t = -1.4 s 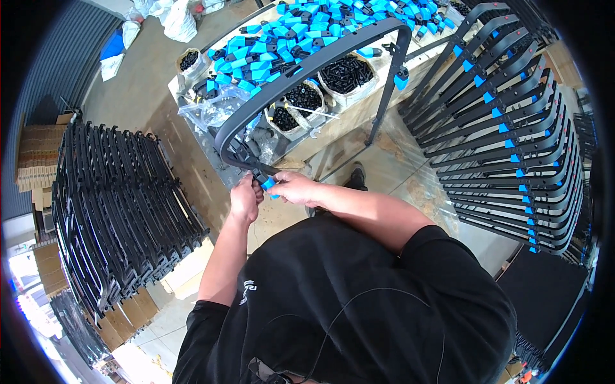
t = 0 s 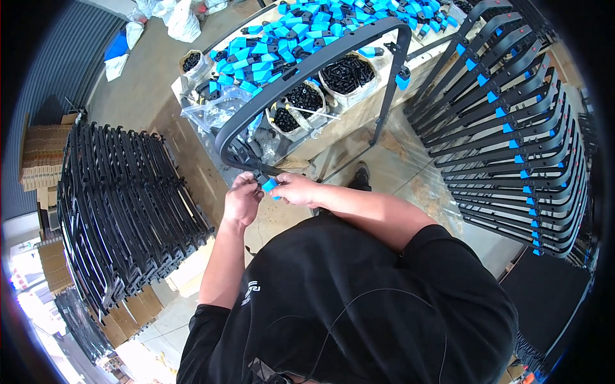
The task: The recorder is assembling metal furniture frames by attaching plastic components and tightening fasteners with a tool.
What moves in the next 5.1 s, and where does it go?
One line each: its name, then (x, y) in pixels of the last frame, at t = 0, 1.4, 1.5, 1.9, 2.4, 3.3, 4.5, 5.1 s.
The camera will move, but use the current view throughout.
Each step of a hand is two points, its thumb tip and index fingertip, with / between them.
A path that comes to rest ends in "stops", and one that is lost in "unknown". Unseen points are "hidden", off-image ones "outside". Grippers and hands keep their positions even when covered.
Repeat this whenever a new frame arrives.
left hand: (249, 175)/(252, 181) (283, 201)/(278, 193) (284, 203)/(279, 195) (277, 200)/(271, 196) (265, 187)/(260, 185) (262, 178)/(261, 185) stops
right hand: (270, 194)/(272, 193) (277, 161)/(270, 179) (276, 162)/(269, 180) (278, 185)/(273, 190) (275, 174)/(273, 175) (268, 166)/(275, 174) (268, 159)/(276, 166) (269, 157)/(275, 162)

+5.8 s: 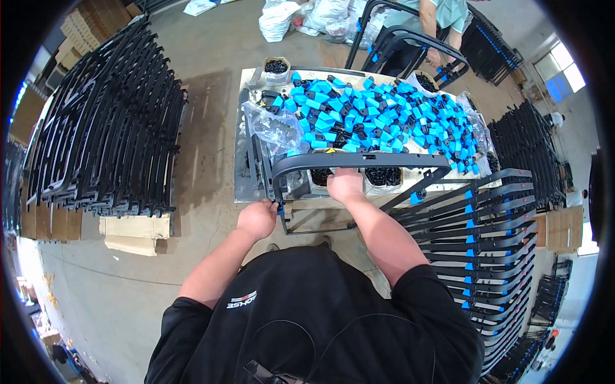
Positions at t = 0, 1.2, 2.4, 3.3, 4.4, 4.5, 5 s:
silver ratchet wrench: hidden (334, 235) (325, 249) (285, 229) (284, 237) (283, 228) (288, 240)
yellow and black T-handle hex key: (332, 154) (251, 202) (260, 215) (255, 205) stops
left hand: (275, 207)/(269, 211) (259, 195)/(258, 196) (259, 197)/(261, 199) (265, 198)/(261, 199) (265, 199)/(260, 200) unknown
right hand: (332, 180)/(340, 175) (327, 240)/(331, 243) (318, 253)/(322, 256) (278, 217)/(280, 221) (281, 220)/(283, 225) (276, 220)/(275, 226) (282, 220)/(285, 224)

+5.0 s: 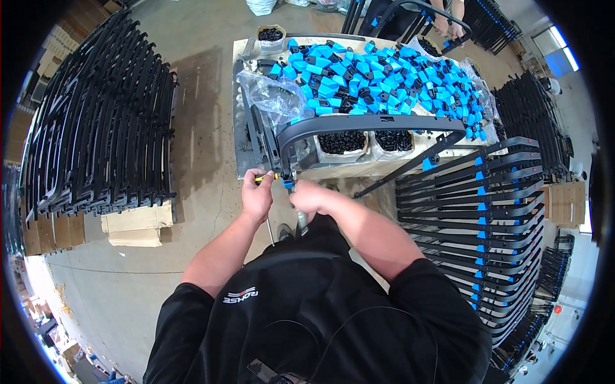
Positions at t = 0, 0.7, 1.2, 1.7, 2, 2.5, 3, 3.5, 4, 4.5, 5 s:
silver ratchet wrench: (301, 215) (299, 207) (299, 211) (299, 215) (300, 216) (299, 200) (296, 194) (364, 203) (375, 195) (397, 190) (415, 189)
yellow and black T-handle hex key: (262, 179) (262, 180) (271, 176) (261, 180) (260, 180) (262, 179) (264, 180) (236, 178) (391, 185) (444, 174) (441, 158)
left hand: (272, 173)/(267, 175) (268, 174)/(263, 177) (275, 173)/(269, 175) (268, 173)/(263, 175) (269, 174)/(265, 175) (272, 175)/(259, 169) (280, 188)/(276, 190) (249, 178)/(248, 182) (364, 198)/(361, 187) (406, 183)/(403, 183) (425, 173)/(419, 169)
right hand: (292, 193)/(295, 198) (285, 195)/(285, 201) (297, 189)/(301, 189) (290, 200)/(293, 203) (293, 197)/(298, 201) (292, 209)/(299, 198) (287, 207)/(301, 198) (357, 202)/(359, 200) (383, 184)/(370, 176) (442, 174)/(439, 171) (446, 152)/(436, 155)

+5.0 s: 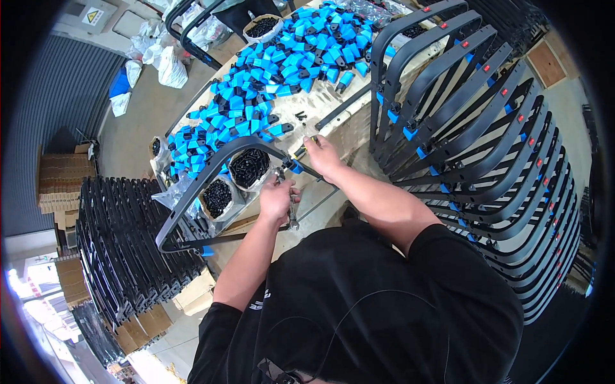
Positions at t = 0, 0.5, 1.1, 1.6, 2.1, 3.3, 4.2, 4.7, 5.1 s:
silver ratchet wrench: (290, 204) (291, 194) (288, 194) (305, 194) (307, 200) (297, 193) (310, 200) (289, 189) (310, 195)
left hand: (291, 182)/(289, 178) (293, 176)/(294, 175) (288, 171)/(295, 171) (301, 184)/(299, 184) (307, 186)/(303, 187) (304, 180)/(306, 185) (306, 185)/(304, 190) (301, 182)/(301, 187) (308, 185)/(300, 181)
right hand: (305, 139)/(307, 144) (305, 139)/(304, 145) (308, 141)/(304, 150) (304, 140)/(310, 153) (304, 142)/(310, 155) (299, 151)/(314, 150) (299, 151)/(315, 150) (298, 154)/(315, 149) (315, 174)/(327, 173)

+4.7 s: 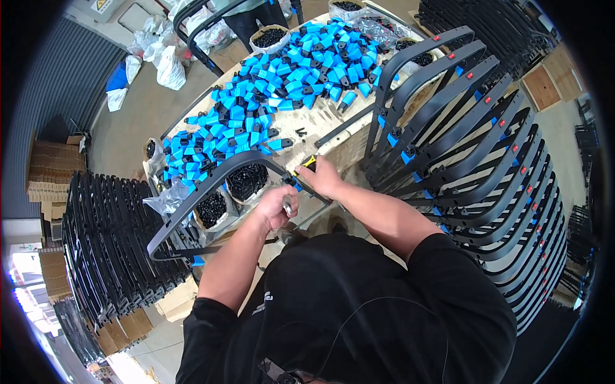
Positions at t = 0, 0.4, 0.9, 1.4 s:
silver ratchet wrench: (287, 204) (307, 212) (288, 211) (206, 218)
yellow and black T-handle hex key: (308, 163) (316, 166) (311, 164) (338, 170)
left hand: (300, 199)/(300, 203) (306, 201)/(298, 197) (292, 203)/(290, 203) (221, 222)/(210, 217)
right hand: (299, 171)/(315, 167) (313, 191)/(325, 191) (312, 179)/(316, 163) (319, 174)/(334, 159)

